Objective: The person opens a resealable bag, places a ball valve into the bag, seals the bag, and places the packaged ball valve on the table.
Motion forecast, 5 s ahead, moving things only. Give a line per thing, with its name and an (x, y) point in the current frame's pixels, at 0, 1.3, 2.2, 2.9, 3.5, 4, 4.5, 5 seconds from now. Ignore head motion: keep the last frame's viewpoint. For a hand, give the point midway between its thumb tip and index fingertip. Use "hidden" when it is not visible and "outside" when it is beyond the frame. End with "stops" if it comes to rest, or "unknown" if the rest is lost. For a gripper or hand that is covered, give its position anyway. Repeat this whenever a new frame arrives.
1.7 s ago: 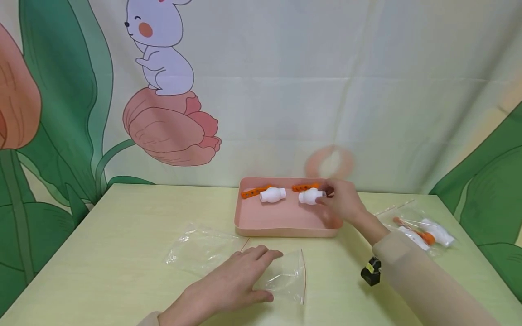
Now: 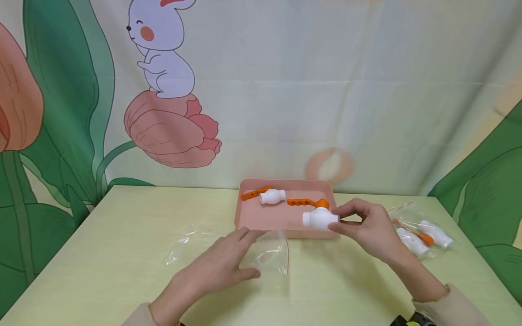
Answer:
white ball valve with orange handle: (320, 216) (312, 242) (306, 245) (302, 250) (296, 254) (292, 258) (288, 261) (287, 257)
clear resealable bag: (258, 253) (256, 245) (263, 251) (263, 253) (266, 256) (269, 258) stops
left hand: (258, 242) (254, 234) (260, 241) (262, 243) (267, 243) (274, 245) (280, 246) (278, 245)
right hand: (318, 215) (314, 235) (308, 239) (305, 242) (299, 246) (296, 250) (292, 251) (289, 243)

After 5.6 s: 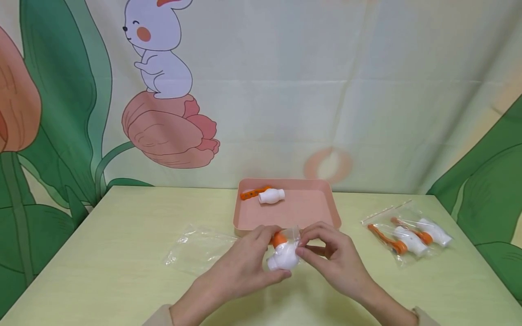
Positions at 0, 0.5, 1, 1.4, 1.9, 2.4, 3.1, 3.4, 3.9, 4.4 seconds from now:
white ball valve with orange handle: (285, 254) (286, 255) (295, 256) (296, 260) (292, 251) (295, 248) (297, 249) (298, 251) (298, 252) (294, 247)
clear resealable bag: (272, 258) (276, 260) (284, 269) (288, 271) (289, 262) (292, 257) (291, 255) (292, 255) (293, 255) (289, 253)
left hand: (277, 242) (285, 241) (281, 238) (282, 245) (279, 237) (280, 235) (279, 237) (282, 230) (276, 221) (272, 217)
right hand: (288, 240) (289, 233) (295, 228) (293, 228) (292, 217) stops

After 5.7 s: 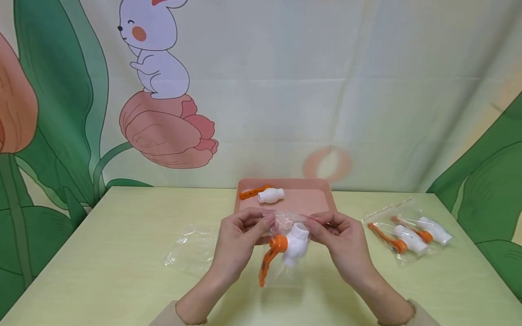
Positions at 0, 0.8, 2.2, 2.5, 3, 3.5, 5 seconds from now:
white ball valve with orange handle: (293, 245) (294, 247) (298, 250) (295, 251) (294, 253) stops
left hand: (267, 212) (267, 214) (273, 216) (274, 218) (274, 219) (278, 222) (283, 228)
right hand: (296, 217) (296, 216) (297, 216) (295, 218) (291, 222) (291, 224) (287, 233)

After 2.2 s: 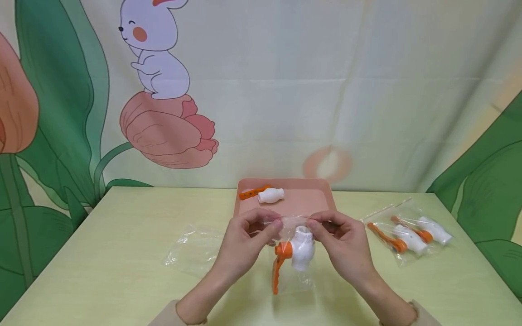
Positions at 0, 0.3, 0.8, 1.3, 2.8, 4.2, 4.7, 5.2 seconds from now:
white ball valve with orange handle: (299, 249) (295, 250) (294, 253) (295, 256) (296, 256) (295, 259) stops
left hand: (273, 216) (274, 218) (274, 219) (278, 221) (284, 228) (278, 230) stops
right hand: (297, 216) (295, 218) (291, 222) (291, 223) (287, 233) (289, 237) (294, 239) (295, 239)

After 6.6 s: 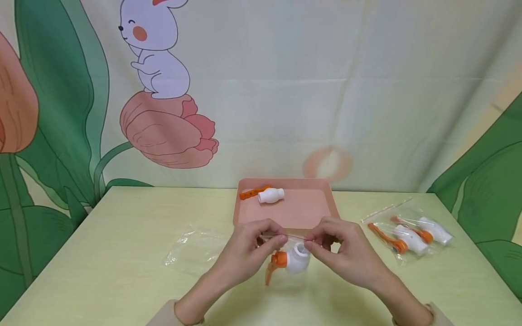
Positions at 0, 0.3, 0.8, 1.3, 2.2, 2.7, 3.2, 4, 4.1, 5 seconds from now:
white ball valve with orange handle: (294, 259) (297, 262) (297, 260) (294, 240) (298, 239) (306, 243) (328, 248) (366, 256) (369, 257) (380, 251)
clear resealable bag: (290, 261) (292, 263) (295, 263) (297, 248) (302, 248) (310, 252) (330, 255) (367, 260) (370, 261) (384, 257)
left hand: (279, 232) (282, 234) (279, 230) (270, 219) (270, 224) (277, 228) (276, 234) (266, 236) (265, 237) (249, 232)
right hand: (295, 237) (291, 238) (293, 229) (293, 228) (284, 235) (292, 235) (311, 240) (346, 247) (349, 248) (360, 243)

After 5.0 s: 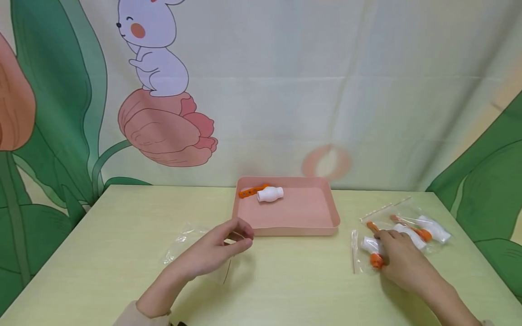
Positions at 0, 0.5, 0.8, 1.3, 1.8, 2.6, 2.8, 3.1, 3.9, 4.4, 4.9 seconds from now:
clear resealable bag: (202, 252) (202, 252) (202, 252) (205, 253) (210, 261) (209, 262) (209, 261) (213, 264) (231, 264) (244, 270) (256, 278)
left hand: (248, 230) (237, 223) (228, 230) (224, 252) (230, 261) (233, 253) (233, 253) (235, 254) (253, 252) (265, 260) (278, 268)
right hand: (359, 242) (360, 236) (359, 234) (354, 228) (345, 236) (336, 241) (334, 242) (330, 244) (306, 254) (288, 259) (284, 261)

